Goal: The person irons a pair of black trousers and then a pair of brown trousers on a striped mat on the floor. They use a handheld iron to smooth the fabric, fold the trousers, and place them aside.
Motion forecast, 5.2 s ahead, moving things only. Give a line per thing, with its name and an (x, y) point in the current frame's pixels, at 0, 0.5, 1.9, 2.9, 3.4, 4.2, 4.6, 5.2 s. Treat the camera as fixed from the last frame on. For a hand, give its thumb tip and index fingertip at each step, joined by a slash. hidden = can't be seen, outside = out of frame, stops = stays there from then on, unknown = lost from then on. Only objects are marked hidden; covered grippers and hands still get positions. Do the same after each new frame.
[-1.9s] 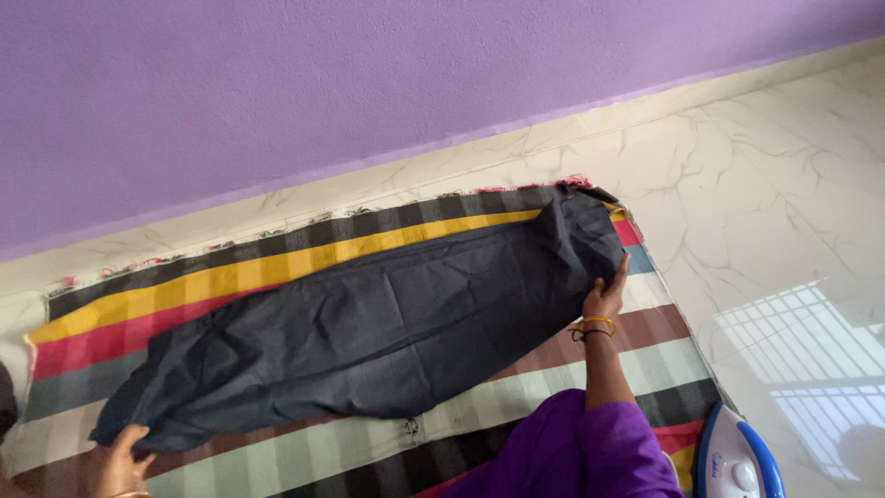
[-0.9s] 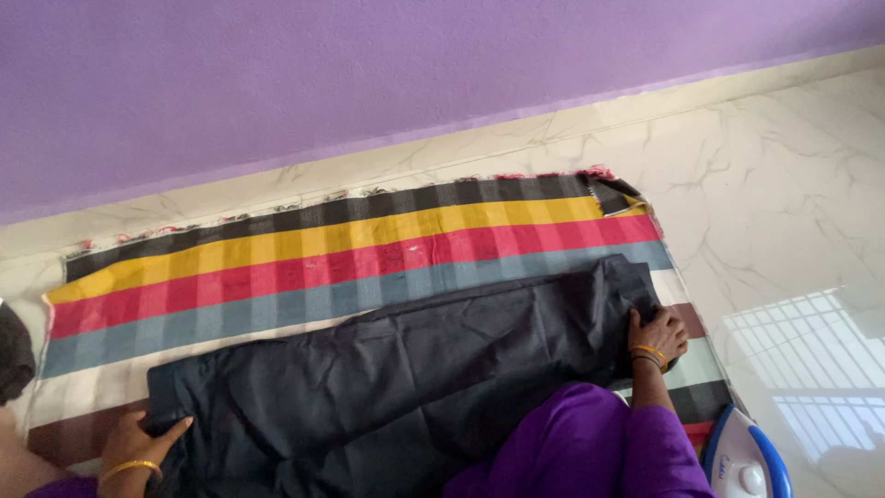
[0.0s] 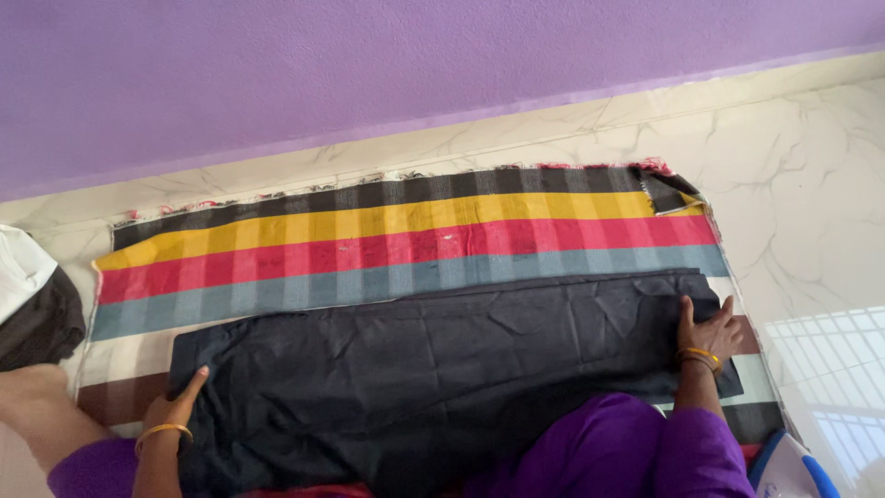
black trousers: (442, 380) (413, 375) (392, 281) (430, 344) (402, 345) stops
blue and white iron: (791, 473) (791, 473) (791, 473) (791, 473) (791, 473) (791, 473) (791, 473) (597, 335)
left hand: (208, 367)/(173, 402) (143, 386)/(117, 415) (173, 333)/(154, 337) (212, 385)/(156, 368) (430, 368)/(422, 328) (427, 373)/(420, 336) (446, 434)/(433, 392) (439, 449)/(434, 407)
right hand: (681, 291)/(739, 290) (732, 292)/(777, 292) (628, 242)/(644, 236) (713, 336)/(755, 338) (521, 332)/(522, 289) (656, 327)/(680, 297) (759, 462)/(790, 424) (607, 331)/(597, 294)

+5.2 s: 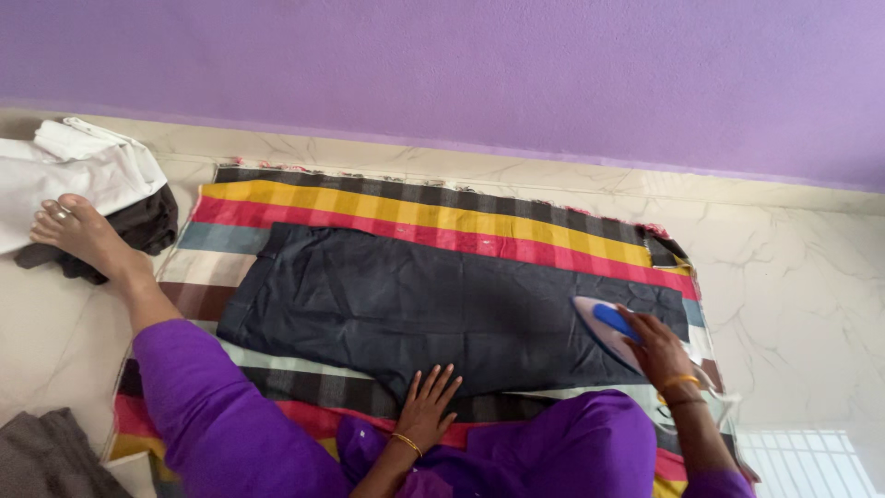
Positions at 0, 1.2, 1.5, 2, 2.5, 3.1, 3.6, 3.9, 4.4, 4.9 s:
blue and white iron: (618, 335) (459, 295) (484, 329) (473, 307) (500, 299) (564, 338) (596, 320) (640, 310) (656, 363) (680, 319)
left hand: (455, 415)/(459, 376) (459, 420)/(457, 381) (467, 398)/(452, 384) (444, 359)/(432, 325) (443, 358)/(433, 325) (453, 355)/(438, 329) (485, 357)/(491, 330) stops
right hand: (623, 339)/(621, 306) (456, 285)/(457, 258) (481, 319)/(480, 290) (473, 299)/(471, 271) (500, 290)/(496, 264) (564, 322)/(570, 291) (601, 309)/(610, 283) (651, 295)/(663, 274) (664, 351)/(678, 327) (688, 304)/(701, 284)

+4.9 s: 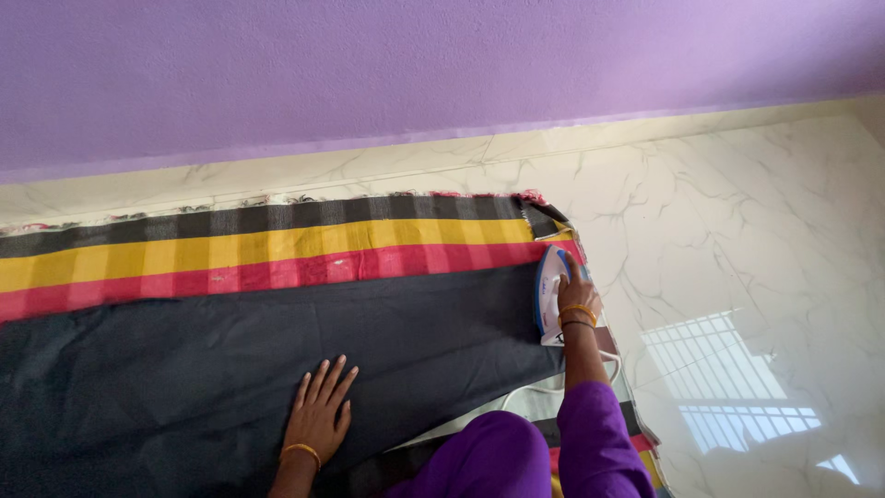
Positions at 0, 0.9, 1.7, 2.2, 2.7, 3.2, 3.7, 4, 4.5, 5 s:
blue and white iron: (556, 293) (626, 415) (287, 433) (436, 346) (551, 318) (621, 420) (597, 391) (396, 345) (129, 446) (12, 465)
left hand: (348, 404)/(353, 368) (350, 460)/(348, 417) outside/(350, 484) outside/(351, 482) outside/(351, 477) outside/(351, 480) (320, 493)/(305, 443) (308, 474)/(302, 427) outside outside
right hand: (561, 276)/(569, 252) (623, 387)/(636, 351) (284, 443)/(247, 422) (435, 340)/(426, 307) (557, 309)/(564, 281) (626, 405)/(643, 376) (594, 387)/(606, 346) (397, 348)/(385, 307) (141, 446)/(82, 427) (14, 464)/outside

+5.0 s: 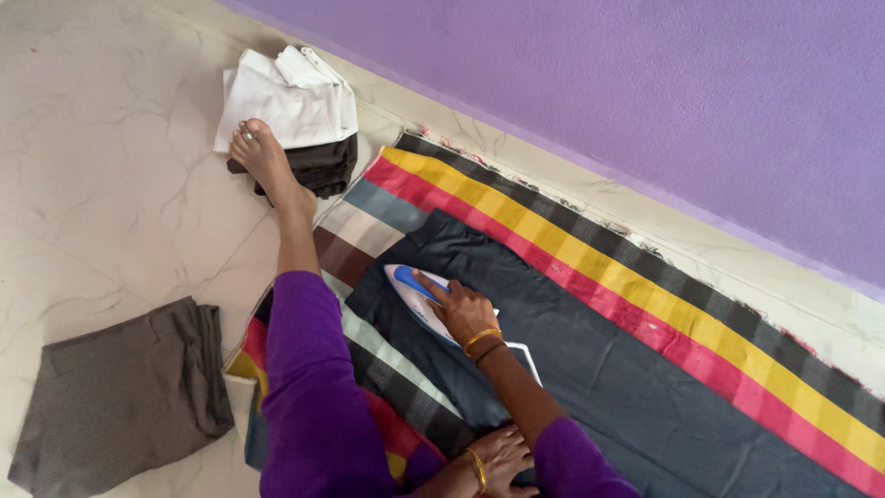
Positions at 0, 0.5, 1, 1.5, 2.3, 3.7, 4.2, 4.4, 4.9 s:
blue and white iron: (429, 303) (467, 334) (446, 256) (467, 277) (472, 252) (421, 340) (393, 306) (439, 342) (531, 408)
left hand: (301, 131)/(249, 127) (258, 122)/(246, 125) (288, 142)/(265, 122) (247, 116)/(241, 113) (280, 136)/(258, 117) (247, 123)/(222, 131) (283, 137)/(219, 135) (298, 148)/(242, 136) (416, 360)/(414, 329)
right hand: (426, 302)/(415, 272) (468, 333)/(463, 298) (446, 255)/(442, 223) (470, 267)/(473, 232) (475, 243)/(478, 210) (423, 340)/(411, 309) (388, 304)/(376, 272) (441, 338)/(433, 302) (533, 410)/(533, 370)

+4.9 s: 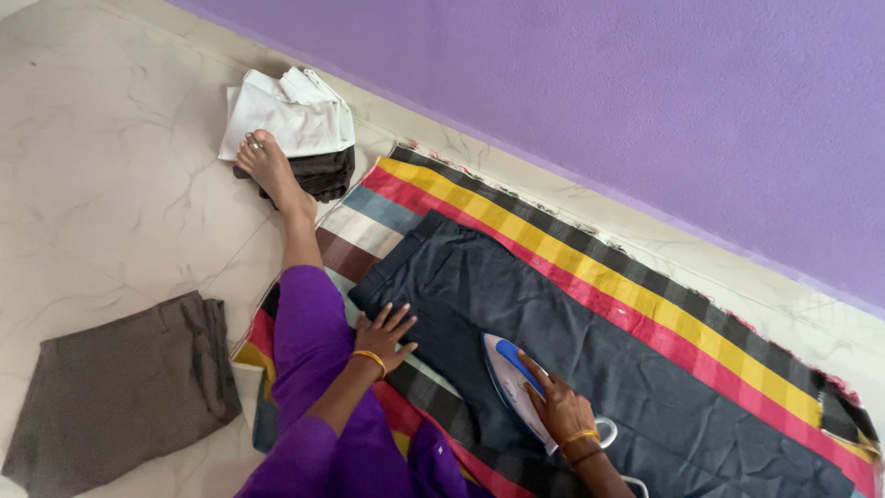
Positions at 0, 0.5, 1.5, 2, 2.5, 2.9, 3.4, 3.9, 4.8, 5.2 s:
black trousers: (574, 371) (574, 371) (574, 371) (574, 371) (574, 371) (574, 371) (574, 371) (574, 371) (557, 375) (492, 333)
blue and white iron: (521, 387) (427, 269) (556, 391) (499, 280) (624, 380) outside outside outside stops
left hand: (412, 348)/(410, 320) (412, 327)/(381, 289) (447, 351)/(428, 309) (450, 368)/(417, 307) (447, 369)/(418, 308) (444, 364)/(418, 306) (468, 366)/(443, 307) (496, 390)/(481, 340) (523, 450)/(529, 404) (367, 293)/(390, 294)
right hand: (523, 386)/(523, 350) (431, 267)/(431, 238) (562, 394)/(569, 360) (502, 280)/(513, 248) (632, 381)/(645, 348) outside outside outside (826, 482)/(844, 481) (417, 342)/(450, 287)

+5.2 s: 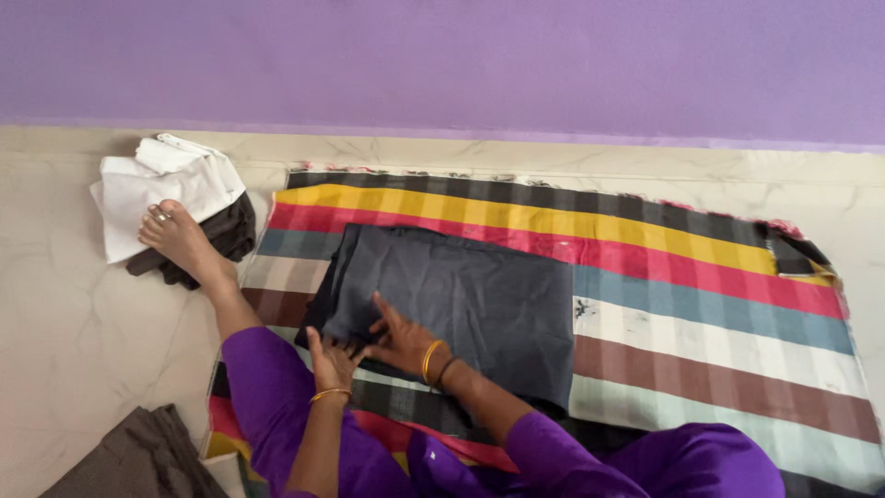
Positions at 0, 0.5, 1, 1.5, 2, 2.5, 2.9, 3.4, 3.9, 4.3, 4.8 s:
black trousers: (449, 311) (437, 313) (420, 307) (488, 255) (547, 304) stops
blue and white iron: outside outside outside outside outside outside (586, 308) (573, 298) (642, 263) (678, 332) (656, 261)
left hand: (307, 329)/(337, 319) (318, 304)/(308, 302) (333, 303)/(312, 302) (390, 267)/(378, 245) (454, 332)/(430, 301) (468, 339)/(465, 309) (456, 340)/(450, 309) (459, 340)/(450, 309) (457, 341)/(448, 309) (451, 336)/(446, 308) (480, 313)/(481, 282)
right hand: (365, 353)/(378, 289) (544, 362)/(573, 335) (513, 353)/(541, 332) (665, 283)/(680, 246) outside (875, 445)/outside (577, 320)/(563, 288) (560, 298)/(561, 266) (636, 255)/(649, 227) (671, 321)/(686, 290) (652, 253)/(667, 227)

